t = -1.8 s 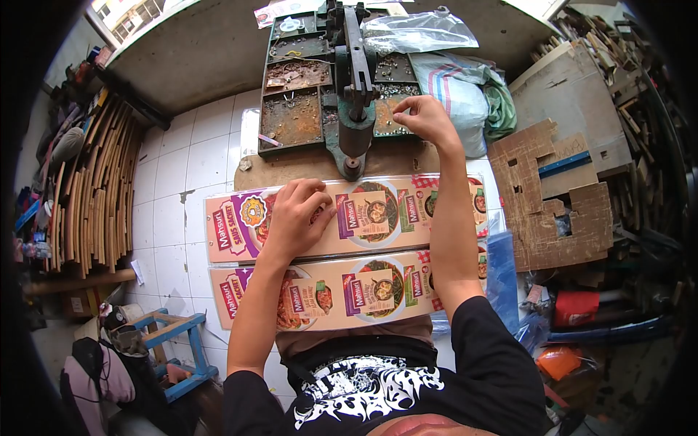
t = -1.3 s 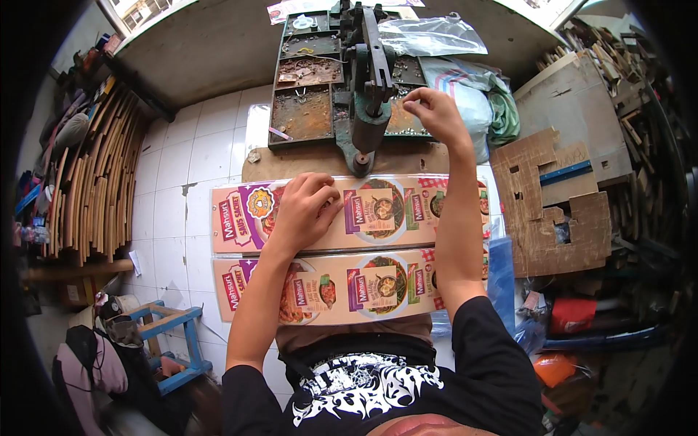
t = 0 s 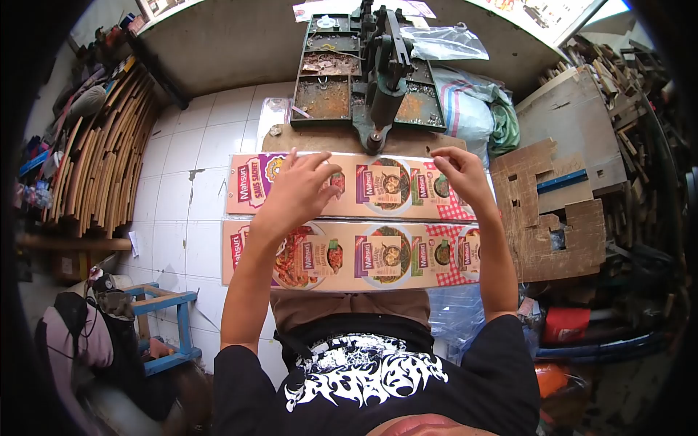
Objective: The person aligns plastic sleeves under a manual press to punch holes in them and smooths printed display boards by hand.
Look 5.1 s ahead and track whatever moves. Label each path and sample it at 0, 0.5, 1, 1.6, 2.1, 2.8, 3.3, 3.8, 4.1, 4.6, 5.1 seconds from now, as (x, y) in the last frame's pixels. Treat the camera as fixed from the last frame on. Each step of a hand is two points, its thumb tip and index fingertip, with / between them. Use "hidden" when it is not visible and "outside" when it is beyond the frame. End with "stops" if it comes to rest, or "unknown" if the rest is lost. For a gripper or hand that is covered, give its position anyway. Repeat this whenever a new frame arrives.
long printed display board in clear plastic sleeve: (360, 256) (359, 257) (361, 254) (364, 243) (351, 250) (379, 240) (445, 224) (417, 232) (415, 222) (415, 214) (413, 213)
left hand: (331, 186)/(333, 169) (229, 243)/(219, 238) (227, 245)/(218, 239) (205, 230)/(202, 218) (215, 233)/(204, 217) (257, 179)/(283, 149) (294, 140)/(328, 130) (343, 178)/(349, 185) (353, 170)/(359, 178) (358, 167)/(365, 171) (355, 168)/(363, 169)
right hand: (437, 160)/(436, 156) (486, 238)/(490, 233) (503, 238)/(502, 234) (530, 231)/(524, 234) (558, 253)/(542, 267) (454, 253)/(456, 273) (448, 269)/(440, 292) (470, 251)/(477, 264) (469, 246)/(478, 261) (470, 239)/(479, 257) (465, 236)/(476, 254)

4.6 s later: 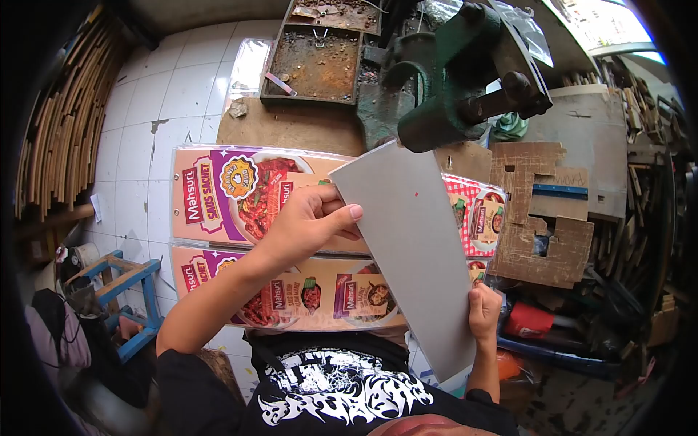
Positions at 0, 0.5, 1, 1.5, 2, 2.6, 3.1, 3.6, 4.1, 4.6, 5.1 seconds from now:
long printed display board in clear plastic sleeve: (420, 256) (418, 252) (420, 252) (415, 249) (417, 259) (424, 269) (418, 265) (417, 278) (412, 286) stops
right hand: (473, 288)/(477, 304) (470, 284)/(474, 300) (469, 282)/(472, 298) (468, 284)/(472, 300) (469, 284)/(471, 299) (472, 286)/(472, 300) (469, 285)/(470, 299) (483, 287)/(478, 289) (487, 183)/(478, 174) (408, 142)/(400, 135) (402, 146)/(396, 134)

